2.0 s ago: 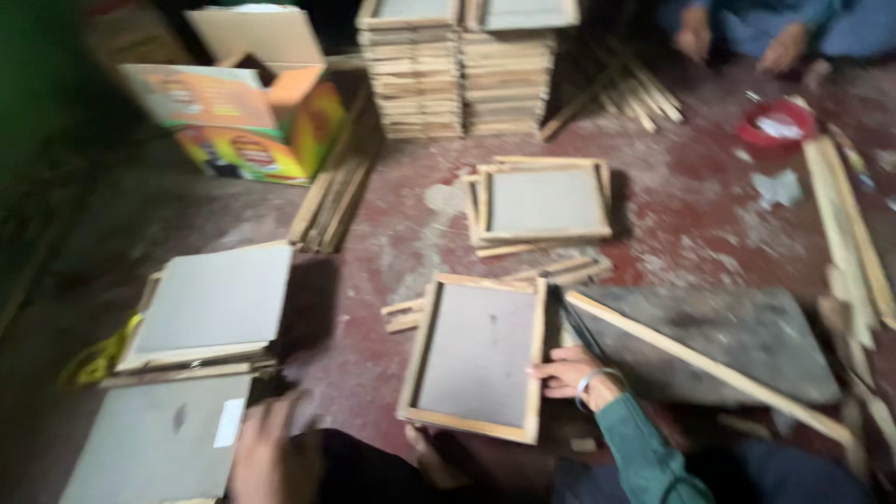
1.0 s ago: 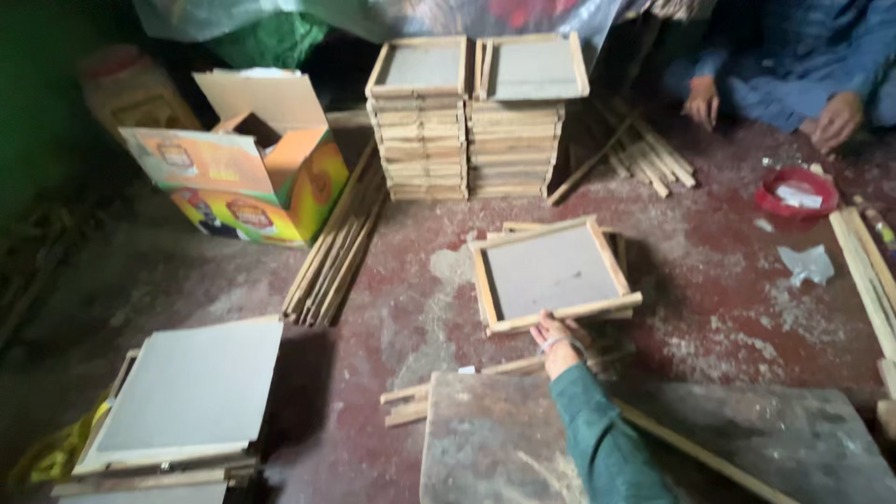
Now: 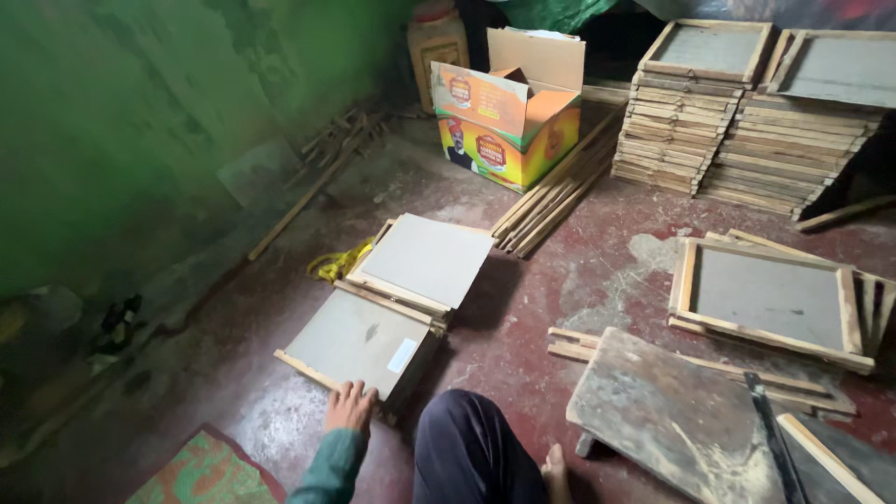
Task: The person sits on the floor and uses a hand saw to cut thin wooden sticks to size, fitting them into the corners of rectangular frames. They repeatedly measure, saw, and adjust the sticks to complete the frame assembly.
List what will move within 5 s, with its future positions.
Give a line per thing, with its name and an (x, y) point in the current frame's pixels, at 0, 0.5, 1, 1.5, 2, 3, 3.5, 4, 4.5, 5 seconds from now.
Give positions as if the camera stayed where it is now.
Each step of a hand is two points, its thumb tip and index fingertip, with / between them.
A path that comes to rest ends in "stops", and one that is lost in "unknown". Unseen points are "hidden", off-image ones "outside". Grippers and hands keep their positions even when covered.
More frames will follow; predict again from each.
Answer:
grey board with two wooden rails and white label: (357, 343) (361, 338) (589, 331) (636, 406) (639, 407) (655, 399) (666, 408) (689, 421) (707, 408) (704, 405)
long thin wooden stick: (837, 468) (837, 468) (837, 468) (837, 468) outside outside outside outside outside outside
hand saw with yellow wrapped handle: (785, 465) (785, 465) (785, 465) (785, 465) (785, 465) outside outside stops
left hand: (370, 407)/(375, 393) (369, 345)/(368, 341) (644, 413)/(657, 389) outside/(725, 495) outside/(703, 501) outside (666, 483)/(613, 465) (624, 430)/(615, 409) (631, 414)/(622, 391) (634, 414)/(622, 393)
right hand: (811, 467)/(804, 439) outside outside outside outside outside outside outside outside outside

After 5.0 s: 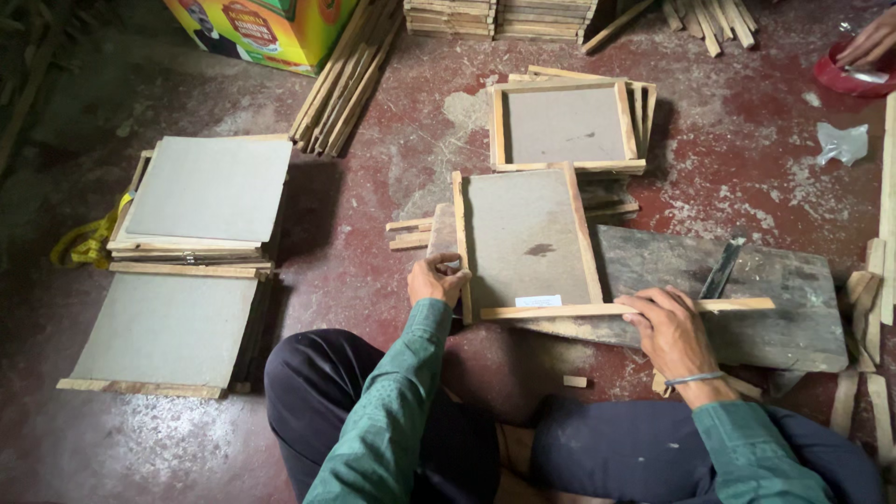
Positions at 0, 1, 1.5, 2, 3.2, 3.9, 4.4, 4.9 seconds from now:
long thin wooden stick: (627, 309) (639, 319) (646, 315) (638, 325) (614, 319) (612, 320) (613, 349) (609, 330)
hand saw with yellow wrapped handle: (708, 294) (708, 294) (708, 294) (708, 294) (712, 301) (801, 302) stops
left hand: (467, 274)/(456, 258) (474, 316)/(480, 299) (477, 326)/(482, 304) (475, 324)/(475, 306) (468, 319)/(470, 303) (465, 316)/(466, 311) (470, 311)/(470, 305) (467, 314)/(471, 306)
right hand: (625, 316)/(619, 301) (628, 319)/(617, 308) (614, 323)/(618, 306) (611, 328)/(618, 313) (685, 346)/(729, 320) (665, 320)/(645, 296) (617, 360)/(617, 342) (614, 336)/(615, 318)

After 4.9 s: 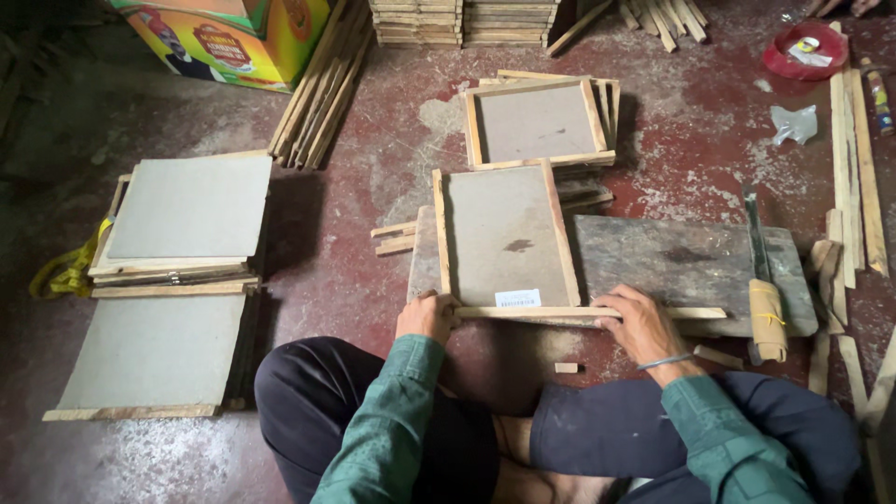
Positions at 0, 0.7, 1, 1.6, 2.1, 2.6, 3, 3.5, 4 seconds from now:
long thin wooden stick: (591, 312) (588, 301) (588, 300) (593, 299) (587, 292) (574, 302) (571, 299) stops
hand saw with yellow wrapped handle: (763, 276) (763, 276) (763, 276) (763, 276) (763, 276) (777, 269) (569, 298) (564, 297) (559, 296)
left hand: (456, 312)/(459, 304) (459, 315)/(459, 303) (455, 320)/(456, 296) (538, 311)/(543, 289) (535, 308)/(539, 296) (532, 307)/(530, 297) (532, 308)/(525, 298) (533, 307)/(526, 295) (528, 310)/(527, 291)
right hand: (597, 320)/(596, 303) (593, 310)/(593, 294) (595, 308)/(594, 293) (597, 304)/(596, 289) (724, 290)/(762, 258) (765, 273)/(770, 270) (571, 330)/(573, 323) (563, 326)/(572, 327) (560, 324)/(568, 324)

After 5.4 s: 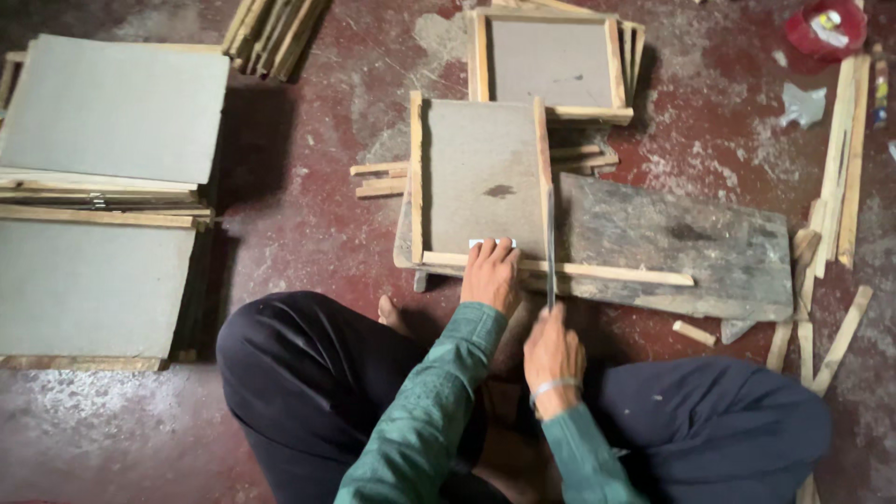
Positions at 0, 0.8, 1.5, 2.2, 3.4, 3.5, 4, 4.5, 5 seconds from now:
long thin wooden stick: (559, 269) (558, 265) (558, 265) (558, 261) (553, 265) (550, 273) (584, 290) (572, 241) (566, 232)
hand saw with yellow wrapped handle: (552, 280) (552, 275) (551, 257) (549, 239) (616, 388) (646, 396) (701, 391) (605, 299) (562, 252)
left hand: (512, 278)/(517, 255) (513, 266)/(517, 248) (518, 269)/(518, 253) (520, 269)/(516, 251) (506, 273)/(511, 256) (505, 277)/(509, 258) (515, 286)/(525, 269) (517, 257)/(516, 228) (525, 245)/(515, 229)
right hand: (543, 306)/(553, 304) (543, 297)/(552, 292) (550, 288)/(566, 241) (546, 282)/(560, 234) (600, 421)/(633, 381) (618, 418)/(640, 386) (656, 430)/(669, 376) (588, 345)/(600, 319) (550, 287)/(568, 275)

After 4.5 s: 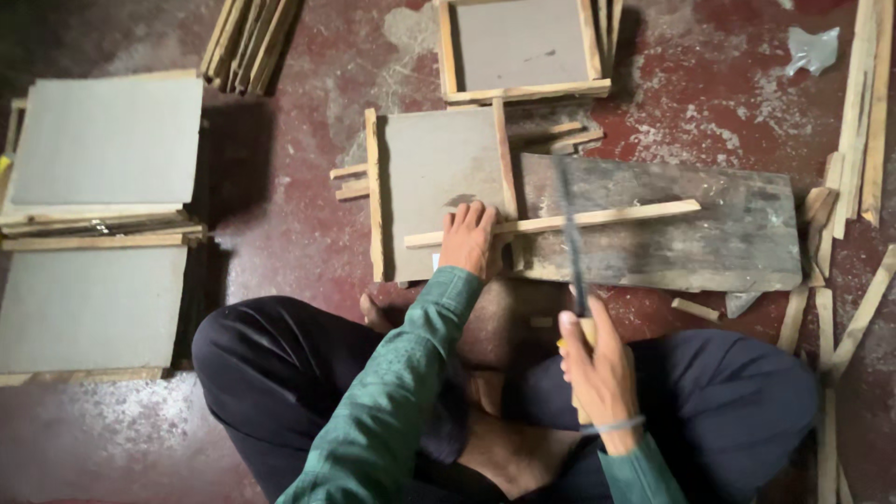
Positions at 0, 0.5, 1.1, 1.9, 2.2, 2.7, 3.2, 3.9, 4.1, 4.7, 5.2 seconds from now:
long thin wooden stick: (552, 224) (544, 216) (543, 217) (551, 216) (548, 228) (548, 221) (545, 234) (546, 231) (547, 216) (549, 236) (542, 243)
hand saw with yellow wrapped handle: (577, 280) (538, 237) (532, 239) (534, 228) (532, 249) (537, 212) (529, 279) (523, 269) (529, 216) (535, 224) (524, 293)
right hand: (566, 327)/(581, 300) (528, 272)/(548, 259) (523, 267)/(541, 264) (518, 258)/(527, 254) (519, 262)/(526, 259) (526, 259)/(541, 258) (515, 287)/(526, 270) (512, 284)/(530, 272) (520, 262)/(531, 257) (528, 279)/(538, 278) (512, 308)/(531, 288)

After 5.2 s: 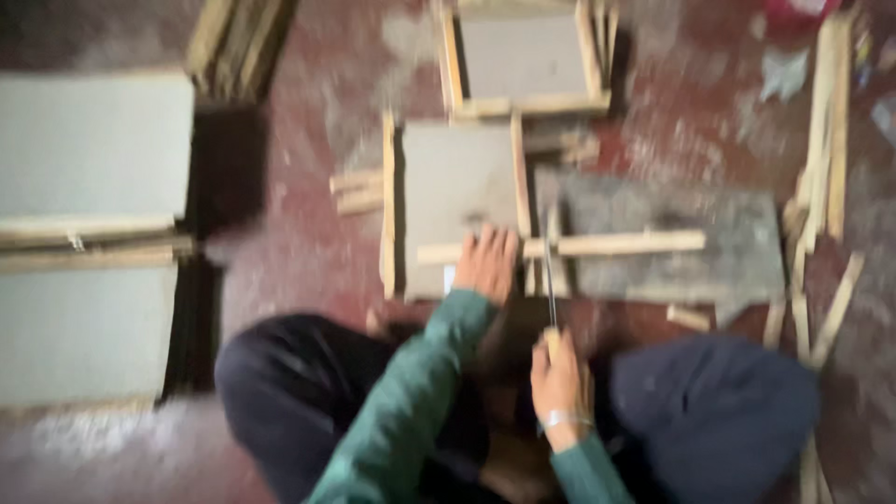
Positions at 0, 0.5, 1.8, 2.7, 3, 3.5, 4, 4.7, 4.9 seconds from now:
long thin wooden stick: (561, 246) (574, 233) (572, 230) (568, 236) (571, 238) (576, 234) (572, 244) (577, 240) (577, 232)
hand saw with yellow wrapped handle: (550, 301) (554, 220) (567, 274) (557, 267) (556, 254) (560, 242) (559, 279) (563, 300) (557, 228)
left hand: (512, 243)/(514, 218) (517, 248)/(517, 230) (521, 232)/(520, 209) (518, 249)/(516, 228) (518, 253)/(517, 227) (520, 253)/(519, 232) (518, 250)/(520, 223) (521, 243)/(523, 219) (522, 251)/(523, 234)
right hand: (538, 317)/(555, 295) (543, 265)/(553, 267) (556, 298)/(570, 280) (547, 306)/(569, 284) (547, 296)/(555, 284) (551, 288)/(561, 285) (545, 308)/(555, 297) (550, 325)/(553, 313) (550, 281)/(557, 284)

